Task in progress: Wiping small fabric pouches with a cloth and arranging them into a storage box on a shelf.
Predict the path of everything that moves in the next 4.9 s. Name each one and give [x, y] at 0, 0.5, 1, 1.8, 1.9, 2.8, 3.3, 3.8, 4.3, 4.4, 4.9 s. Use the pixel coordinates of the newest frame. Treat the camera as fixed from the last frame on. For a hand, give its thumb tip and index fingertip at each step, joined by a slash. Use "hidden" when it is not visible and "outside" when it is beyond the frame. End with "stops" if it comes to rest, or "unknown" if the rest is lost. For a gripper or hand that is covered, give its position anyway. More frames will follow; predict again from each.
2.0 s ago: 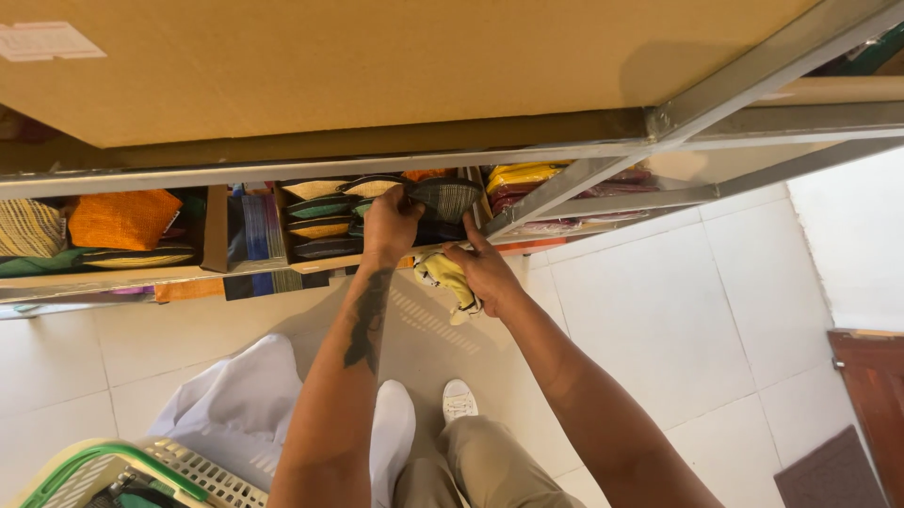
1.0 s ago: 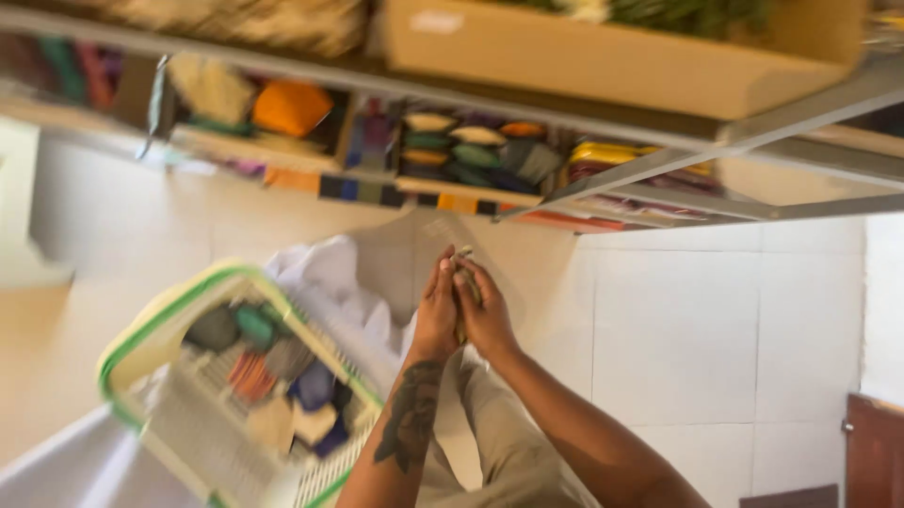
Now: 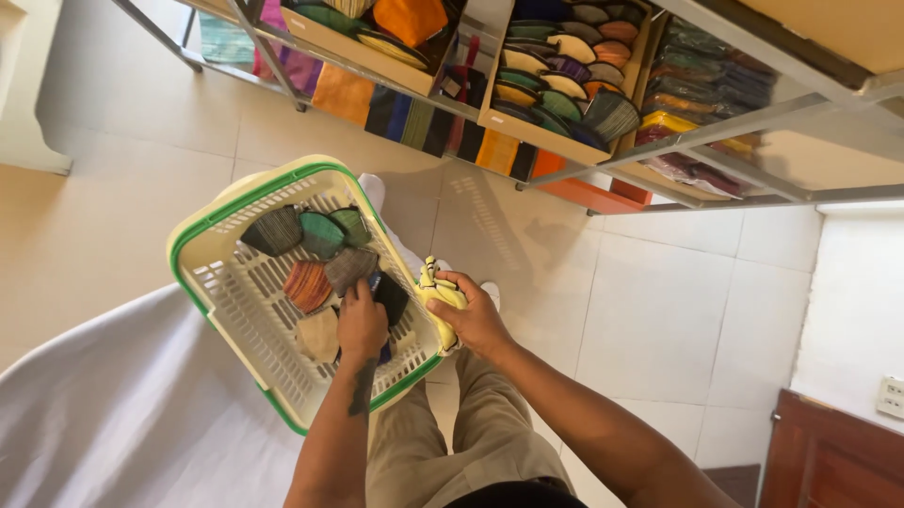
yellow cloth: [439, 299] [394, 316] [432, 349] [456, 325] [515, 296] [519, 357] [572, 346] [588, 354] [537, 395] [523, 404] [620, 292]
navy blue fabric pouch: [370, 286] [345, 304] [360, 308] [407, 319] [420, 324] [492, 382] [479, 473] [487, 449] [454, 380] [490, 347] [618, 231]
left hand: [376, 304]/[363, 280] [361, 317]/[349, 295] [429, 340]/[426, 302] [418, 324]/[417, 282] [401, 321]/[394, 279] [423, 319]/[462, 249] [398, 351]/[479, 310] [408, 328]/[484, 289] [408, 317]/[426, 256] [452, 290]/[441, 261] [549, 229]/[543, 204]
right hand: [430, 302]/[432, 279] [405, 355]/[388, 316] [470, 413]/[445, 376] [471, 403]/[454, 364] [516, 360]/[517, 310] [516, 369]/[516, 296] [557, 378]/[572, 325] [561, 421]/[593, 381] [515, 423]/[516, 358] [492, 421]/[503, 368] [615, 256]/[609, 245]

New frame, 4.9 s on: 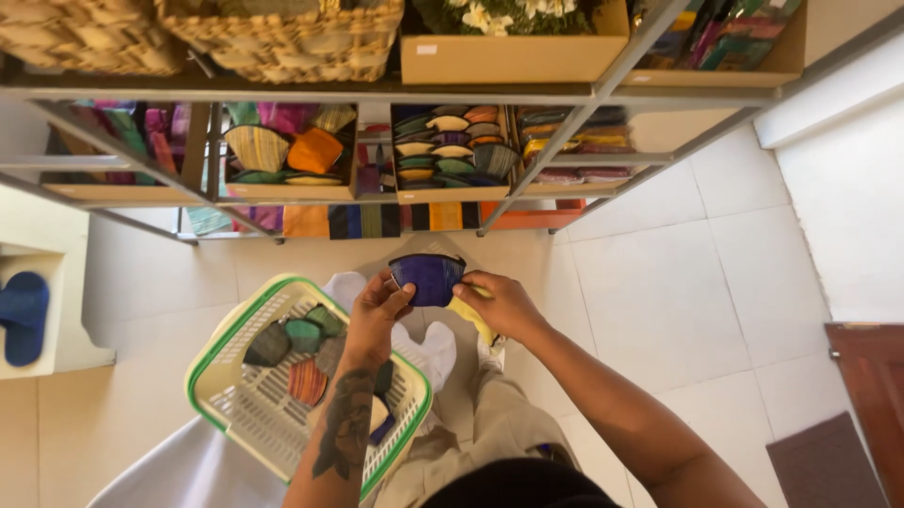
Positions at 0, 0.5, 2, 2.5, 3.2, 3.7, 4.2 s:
yellow cloth: [476, 313] [485, 215] [480, 228] [481, 200] [479, 183] [484, 188] [465, 273]
navy blue fabric pouch: [425, 278] [454, 159] [448, 133] stops
left hand: [409, 286]/[403, 270] [441, 172]/[434, 159] [455, 190]/[448, 186] [422, 154]/[402, 143] [436, 156]/[414, 127] [442, 163]/[419, 140] [450, 238]/[459, 238]
right hand: [456, 290]/[462, 283] [477, 191]/[474, 179] [479, 205]/[473, 208] [477, 184]/[481, 158] [480, 168]/[485, 142] [482, 185]/[486, 149] [461, 253]/[458, 241]

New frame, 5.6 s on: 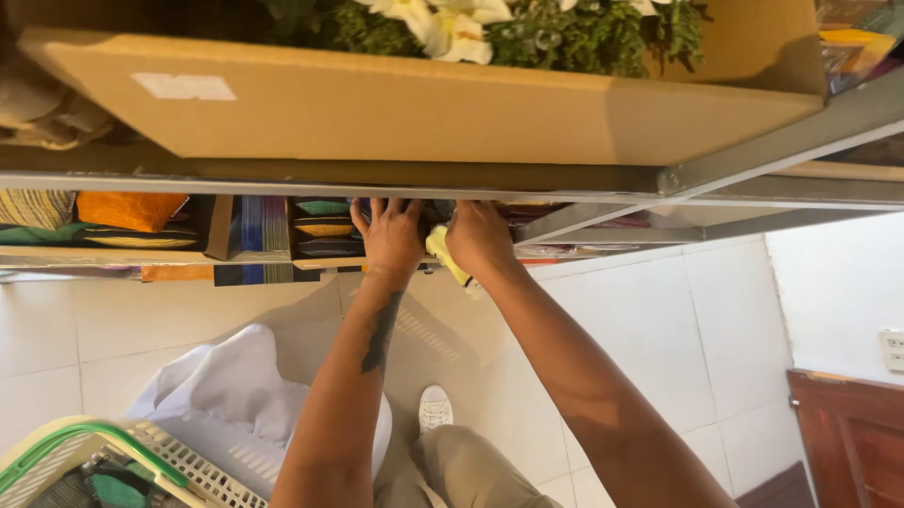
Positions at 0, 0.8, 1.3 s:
yellow cloth: [445, 251] [467, 226] [473, 211]
right hand: [458, 212]/[458, 192] [432, 189]/[469, 160] [462, 167]/[475, 146]

